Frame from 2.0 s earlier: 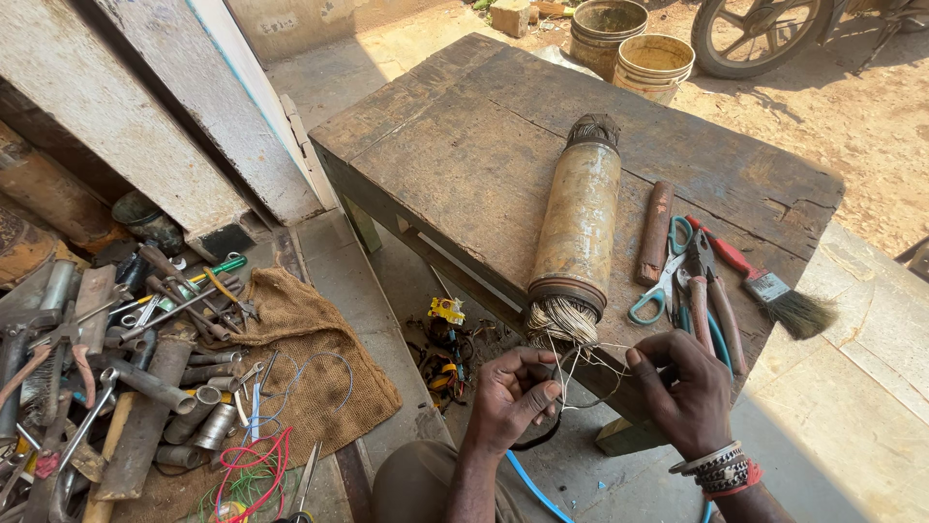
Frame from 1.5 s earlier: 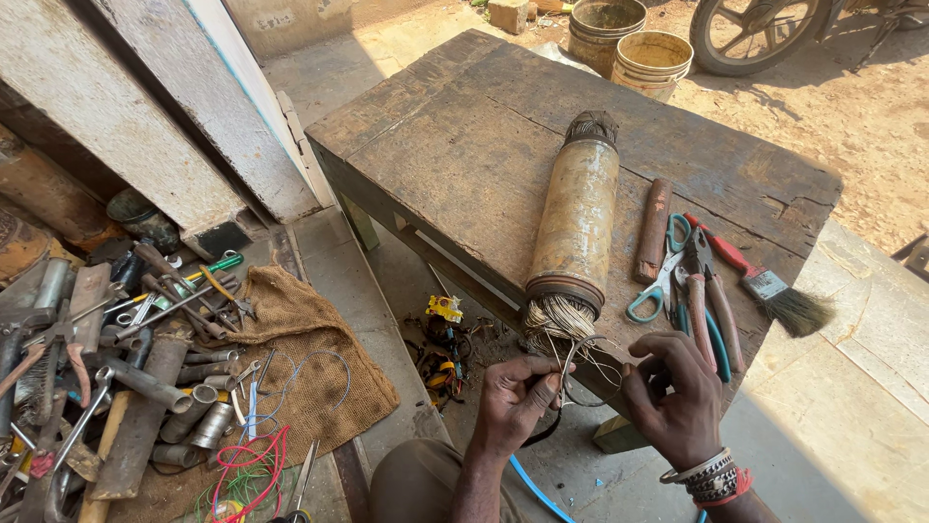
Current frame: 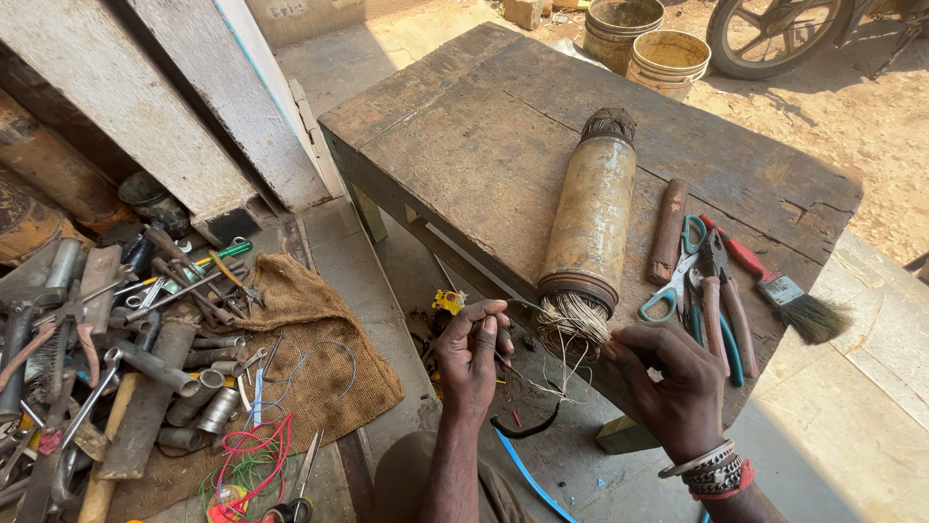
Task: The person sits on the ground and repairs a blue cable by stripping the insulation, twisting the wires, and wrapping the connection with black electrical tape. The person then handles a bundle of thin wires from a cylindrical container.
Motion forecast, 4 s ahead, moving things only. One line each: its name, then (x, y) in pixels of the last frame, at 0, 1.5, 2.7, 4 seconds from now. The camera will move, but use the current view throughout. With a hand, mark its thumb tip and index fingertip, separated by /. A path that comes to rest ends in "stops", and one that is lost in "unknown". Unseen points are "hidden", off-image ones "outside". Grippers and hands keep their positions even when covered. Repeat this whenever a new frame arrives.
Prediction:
left hand: (492, 320)/(503, 307) (510, 349)/(533, 326) (527, 342)/(528, 348) (505, 345)/(512, 329)
right hand: (611, 349)/(620, 333) (601, 383)/(624, 348) (630, 360)/(643, 333) (601, 395)/(602, 370)

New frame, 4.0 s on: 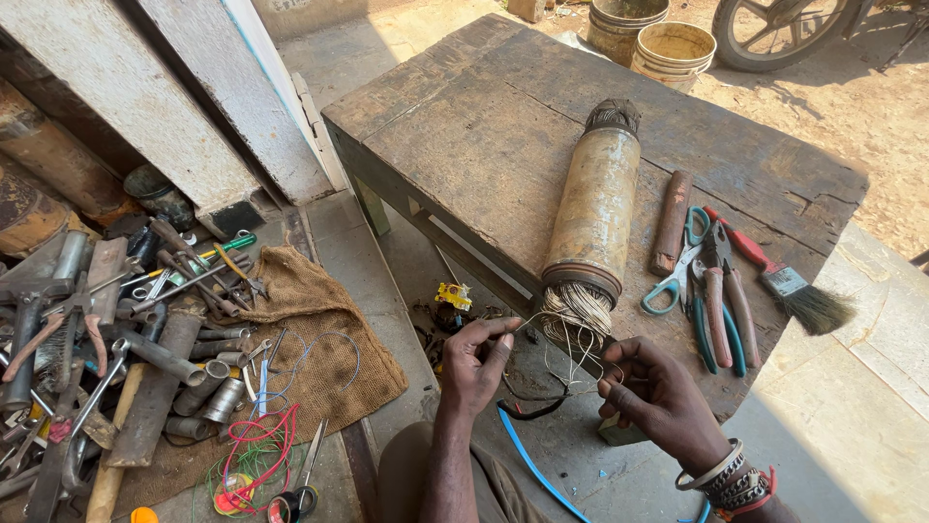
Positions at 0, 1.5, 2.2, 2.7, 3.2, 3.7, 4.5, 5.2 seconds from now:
bundle of thin white wires: (570, 349) (568, 345) (566, 344) (572, 345) (581, 348) (561, 346) (532, 333) (555, 341)
blue cable with black taped end: (527, 459) (527, 459) (527, 459) (527, 459) (544, 476) (541, 480) (532, 470) (532, 470)
left hand: (509, 337)/(516, 321) (506, 338)/(507, 343) (503, 341)/(507, 342) (515, 345)/(521, 330) (556, 404)/(564, 366) (542, 397)/(557, 391) (444, 370)/(445, 363) (529, 337)/(531, 329)
right hand: (604, 387)/(605, 362) (597, 387)/(595, 368) (595, 388)/(593, 369) (612, 372)/(613, 347) (594, 455)/(582, 429) (580, 386)/(583, 371) (568, 412)/(543, 363) (585, 361)/(581, 352)

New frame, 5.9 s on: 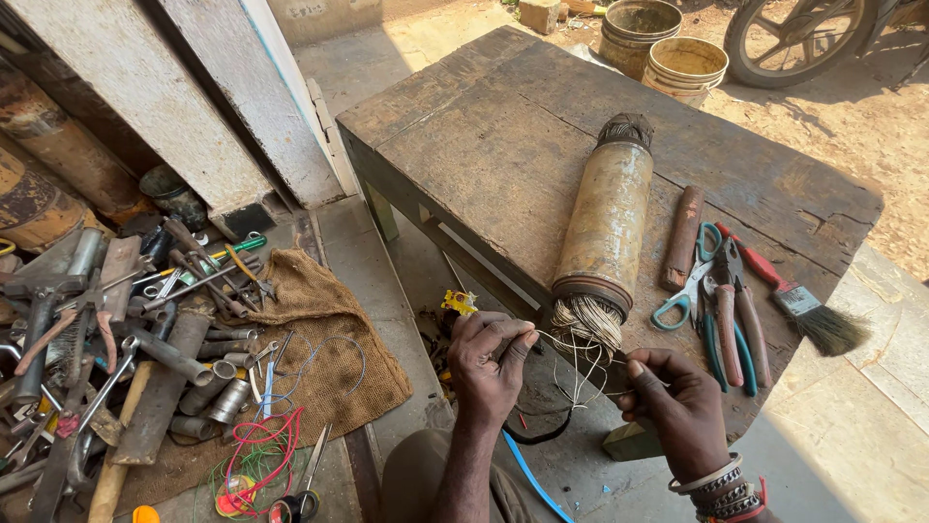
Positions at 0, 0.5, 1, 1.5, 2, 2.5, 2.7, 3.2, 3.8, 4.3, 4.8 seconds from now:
left hand: (533, 332)/(525, 325) (550, 353)/(538, 330) (567, 418)/(563, 350) (562, 399)/(554, 344) (578, 401)/(568, 351) (578, 391)/(596, 374) (580, 391)/(594, 371) (591, 381)/(592, 367) (597, 372)/(594, 368) stops
right hand: (633, 368)/(627, 360) (620, 376)/(626, 353) (600, 368)/(621, 354) (603, 367)/(622, 356) (598, 381)/(627, 359) (595, 380)/(616, 366) (599, 375)/(621, 359) (601, 377)/(620, 364) (612, 378)/(616, 369) (626, 373)/(635, 363) (624, 367)/(628, 359)

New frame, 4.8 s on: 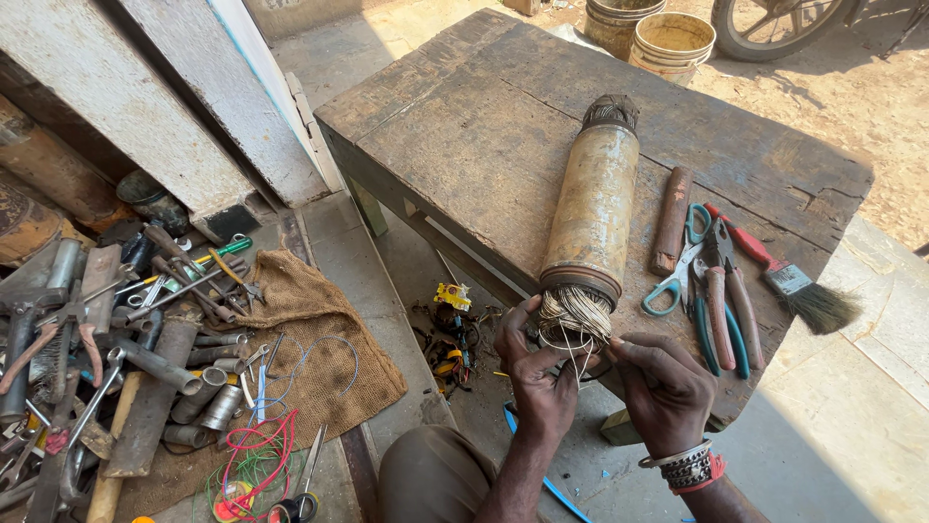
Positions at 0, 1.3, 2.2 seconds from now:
left hand: (595, 357)/(588, 349) (591, 340)/(539, 323) (589, 339)/(552, 300)
right hand: (616, 352)/(619, 344) (617, 352)/(616, 341) (606, 336)/(613, 318)

